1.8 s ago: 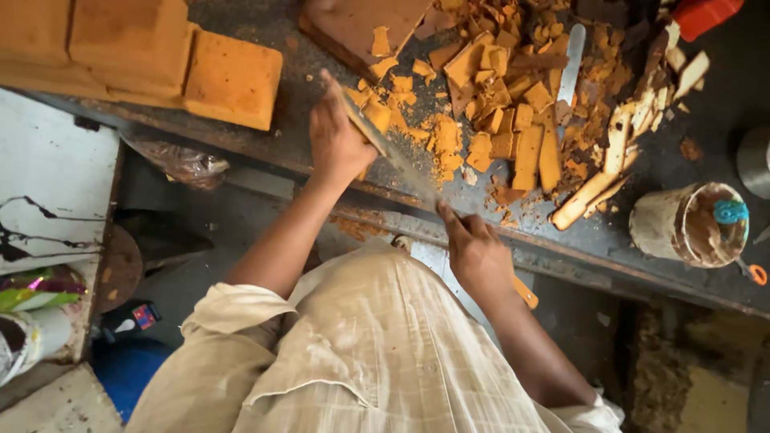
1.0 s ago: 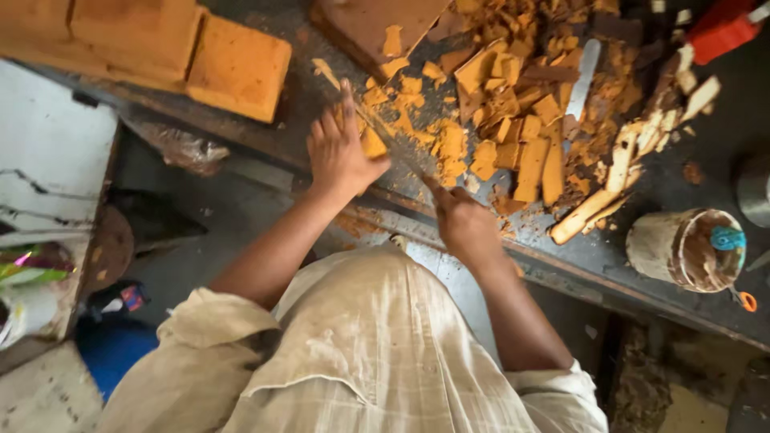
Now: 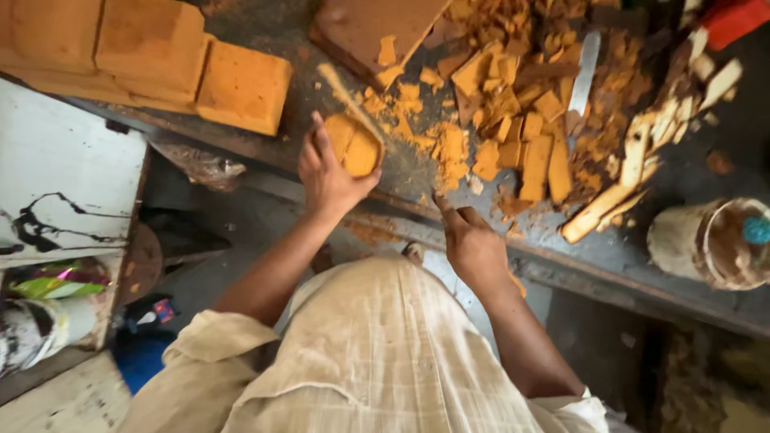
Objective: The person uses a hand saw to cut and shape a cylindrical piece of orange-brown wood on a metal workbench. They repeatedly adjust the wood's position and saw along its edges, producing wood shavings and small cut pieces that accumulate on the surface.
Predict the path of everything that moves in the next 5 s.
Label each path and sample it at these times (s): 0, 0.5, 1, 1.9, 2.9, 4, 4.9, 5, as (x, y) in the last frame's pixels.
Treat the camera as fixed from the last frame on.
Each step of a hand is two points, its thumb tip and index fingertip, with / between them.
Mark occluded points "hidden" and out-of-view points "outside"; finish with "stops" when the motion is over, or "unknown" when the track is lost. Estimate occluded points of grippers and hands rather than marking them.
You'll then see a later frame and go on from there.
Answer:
round orange-brown block: (351, 146) (359, 143) (354, 164) (358, 144) (359, 164) (360, 144) (361, 153) (345, 155)
long saw blade with wooden handle: (421, 180) (427, 204) (404, 183) (417, 192) (403, 177) (408, 166) (411, 148) (411, 154)
left hand: (378, 168)/(311, 111) (381, 169)/(320, 108) (377, 183)/(318, 120) (375, 169)/(318, 108) (381, 183)/(325, 119) (383, 162)/(319, 102) (383, 176)/(326, 115) (363, 176)/(296, 120)
right hand: (455, 231)/(446, 204) (451, 231)/(433, 199) (442, 226)/(423, 193) (447, 230)/(428, 199) (434, 215)/(421, 186) (447, 209)/(427, 178) (443, 187)/(431, 166) (432, 180)/(425, 166)

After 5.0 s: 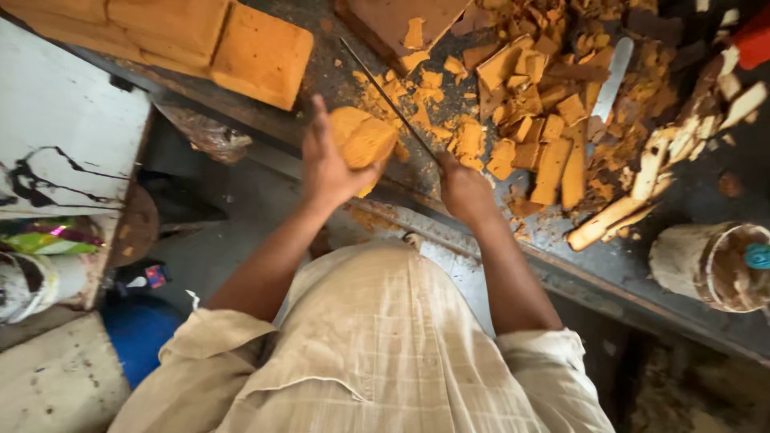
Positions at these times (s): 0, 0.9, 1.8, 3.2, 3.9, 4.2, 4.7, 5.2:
round orange-brown block: (361, 140) (407, 166) (395, 161) (400, 161) (400, 160) (403, 161) (398, 151) (423, 154)
long saw blade with wooden handle: (426, 146) (496, 157) (496, 157) (496, 157) (496, 157) (496, 157) (495, 158) (501, 192)
left hand: (376, 163)/(315, 98) (426, 170)/(429, 120) (410, 147)/(382, 109) (416, 143)/(410, 107) (420, 153)/(402, 121) (420, 158)/(407, 115) (389, 152)/(360, 119) (401, 164)/(393, 145)
right hand: (444, 174)/(439, 158) (454, 178)/(454, 161) (436, 152)/(419, 134) (426, 167)/(433, 149) (433, 145)/(411, 140) (438, 121)/(427, 126) (508, 202)/(527, 187) (494, 218)/(505, 206)

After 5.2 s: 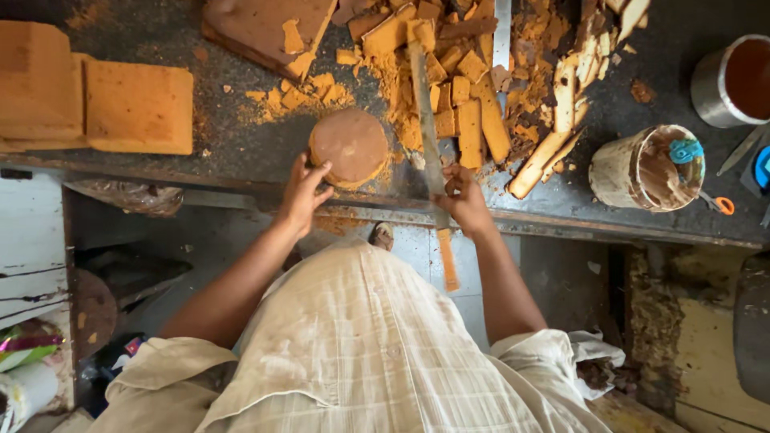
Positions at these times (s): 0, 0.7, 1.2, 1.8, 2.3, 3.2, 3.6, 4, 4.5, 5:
long saw blade with wooden handle: (432, 162) (427, 155) (392, 148) (387, 200) (362, 183) (408, 167) (414, 123) (451, 117) (382, 182) (377, 203)
thin round brown slice: hidden hidden hidden hidden hidden (361, 137) (352, 134) (381, 83) (387, 61) (387, 61)
left hand: (327, 165)/(316, 148) (360, 157)/(341, 112) (377, 152)/(358, 109) (375, 145)/(357, 104) (373, 145)/(358, 105) (291, 127)/(271, 107) (370, 161)/(335, 107) (379, 65)/(362, 42) (302, 137)/(302, 116) (311, 138)/(309, 117)
right hand: (436, 189)/(443, 173) (420, 205)/(424, 195) (394, 186)/(395, 195) (388, 227)/(391, 231) (375, 223)/(378, 226) (421, 222)/(422, 225) (421, 158)/(425, 161) (452, 159)/(454, 168) (401, 226)/(407, 235) (384, 240)/(391, 251)

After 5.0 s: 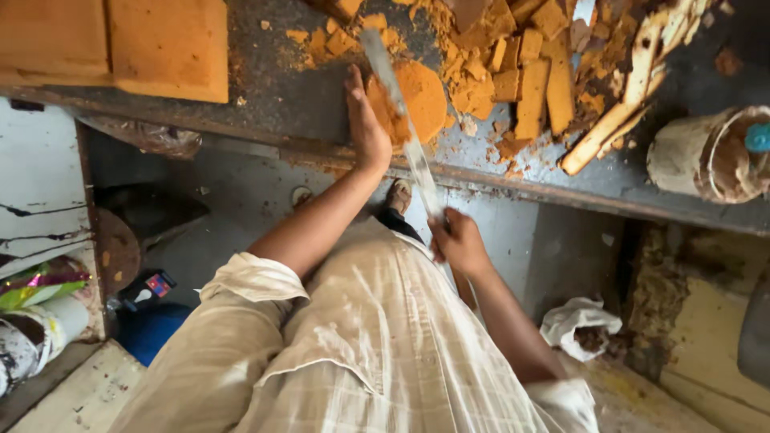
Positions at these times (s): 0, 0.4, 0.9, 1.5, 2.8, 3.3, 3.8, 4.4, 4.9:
round orange-brown block: (407, 102) (404, 105) (398, 107) (398, 107) (402, 106) (396, 104) (384, 114) (377, 124) (385, 111)
long saw blade with wooden handle: (421, 168) (411, 168) (435, 153) (460, 105) (422, 193) (494, 66) (494, 13) stops
left hand: (357, 90)/(352, 63) (352, 90)/(345, 65) (339, 86)/(331, 59) (343, 107)/(341, 79) (348, 92)/(323, 70) (369, 39)/(381, 34) (395, 100)/(372, 68) (380, 88)/(358, 74) (373, 94)/(349, 97)
right hand: (424, 207)/(429, 218) (414, 213)/(417, 224) (432, 199)/(431, 207) (447, 129)/(447, 139) (429, 245)/(436, 257) (473, 61)/(506, 43) (425, 118)/(425, 82) (409, 130)/(417, 106) (423, 84)/(409, 72)

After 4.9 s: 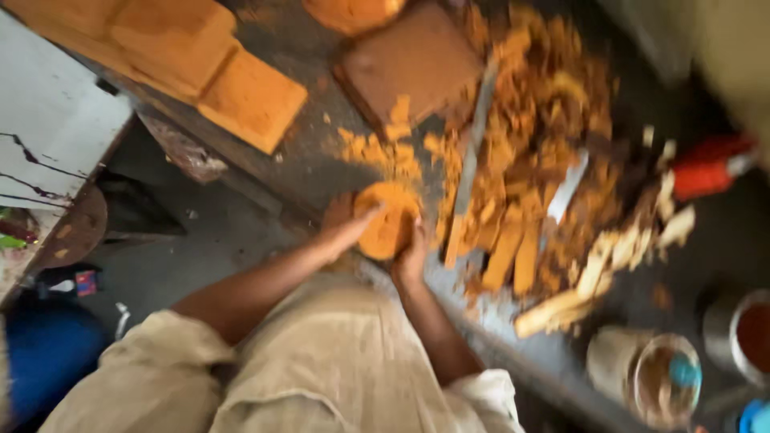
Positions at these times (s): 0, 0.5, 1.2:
round orange-brown block: (386, 220) (377, 2) outside
left hand: (382, 203)/(363, 198) outside/(347, 4) outside
right hand: (423, 213)/(416, 200) outside outside

